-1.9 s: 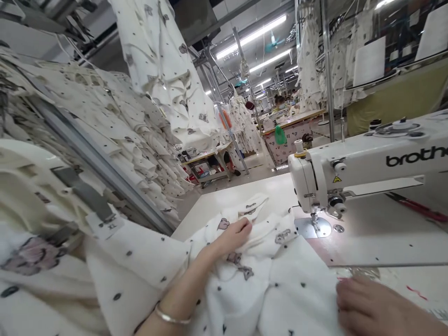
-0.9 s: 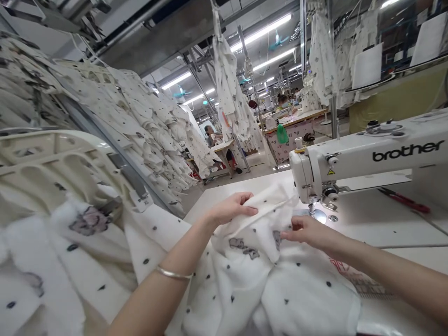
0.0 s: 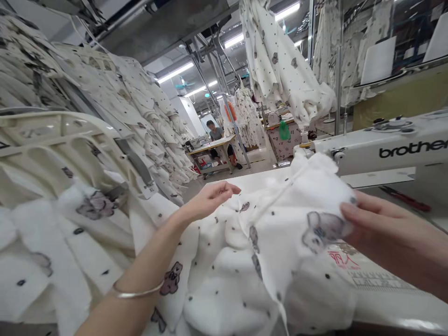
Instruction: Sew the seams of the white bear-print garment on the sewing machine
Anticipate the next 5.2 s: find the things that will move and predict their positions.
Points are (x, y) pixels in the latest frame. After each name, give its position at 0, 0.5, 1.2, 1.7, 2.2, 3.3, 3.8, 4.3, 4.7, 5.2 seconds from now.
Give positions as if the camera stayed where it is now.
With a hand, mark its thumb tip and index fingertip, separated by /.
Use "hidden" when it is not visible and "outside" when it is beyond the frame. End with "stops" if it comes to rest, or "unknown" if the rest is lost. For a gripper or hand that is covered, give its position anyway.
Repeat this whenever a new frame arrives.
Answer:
white bear-print garment: (255, 252) (286, 247) (234, 257) (266, 250) (251, 249) (252, 227) (251, 226) (249, 225) (248, 226) (253, 210)
left hand: (237, 195)/(242, 198) (237, 200)/(248, 200) (292, 247)/(287, 235) (286, 211)/(267, 207) (310, 237)/(309, 223) (308, 222)/(302, 229) (306, 227)/(303, 232) (305, 223)/(302, 229) (305, 224)/(302, 230) (304, 212)/(301, 217)

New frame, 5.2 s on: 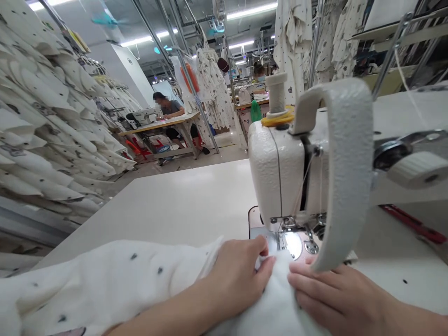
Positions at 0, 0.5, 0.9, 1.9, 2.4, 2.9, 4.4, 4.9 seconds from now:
white bear-print garment: (158, 280) (168, 246) (170, 247) outside (161, 312) (162, 305) (182, 270) (182, 274)
left hand: (270, 256)/(265, 261) (268, 239)/(266, 240) (270, 237)/(265, 241) (279, 293)/(283, 280) (280, 333)/(291, 322) outside/(301, 324) (287, 289)/(295, 291) (309, 318)/(300, 317)
right hand: (331, 310)/(301, 305) (300, 278)/(286, 280) (299, 279)/(287, 280) outside outside unknown

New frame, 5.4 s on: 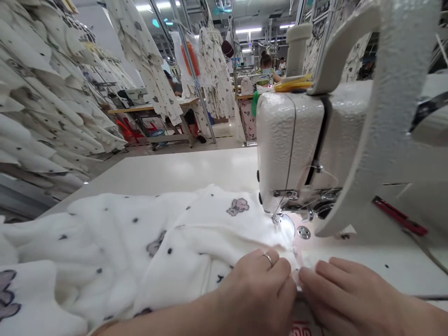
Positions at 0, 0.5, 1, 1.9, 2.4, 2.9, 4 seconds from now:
white bear-print garment: (165, 257) (163, 262) (154, 274) (161, 245) (162, 234) (158, 235) (158, 236)
left hand: (289, 292)/(286, 299) (283, 296)/(285, 294) (279, 303)/(290, 283) (270, 275)/(283, 267) (263, 241)/(277, 237) (261, 225)/(273, 224) (263, 230)/(272, 231)
right hand: (331, 301)/(308, 308) (310, 278)/(310, 298) (299, 272)/(307, 285) (304, 268)/(287, 275) (292, 247)/(281, 240) unknown

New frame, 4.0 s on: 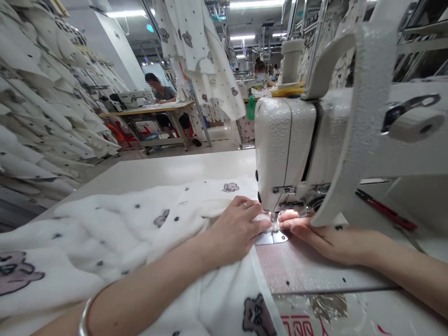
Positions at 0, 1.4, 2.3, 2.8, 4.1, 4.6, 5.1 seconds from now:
white bear-print garment: (158, 238) outside outside outside outside outside (125, 332)
left hand: (262, 229)/(271, 229) (242, 283)/(227, 295) outside outside outside outside (291, 289)/(295, 294)

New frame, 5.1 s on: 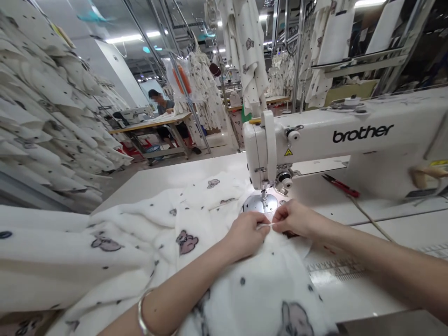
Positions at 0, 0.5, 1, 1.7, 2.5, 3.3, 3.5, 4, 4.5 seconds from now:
white bear-print garment: (182, 250) (185, 229) (188, 218) (191, 213) (191, 215) (191, 212) (192, 211) (193, 203) (196, 208)
left hand: (269, 228)/(273, 233) (258, 211)/(263, 212) (255, 211)/(257, 216) (255, 219)/(262, 213) (259, 210)/(261, 211) (257, 217)/(263, 215) (265, 224)/(263, 213) (264, 215)/(262, 207) (261, 212)/(263, 202)
right hand: (276, 229)/(277, 230) (272, 208)/(269, 211) (276, 210)/(268, 211) (279, 205)/(267, 205) (267, 209)/(271, 213) (285, 206)/(273, 211) (285, 211)/(270, 210) (287, 207)/(282, 216) (281, 205)/(269, 203)

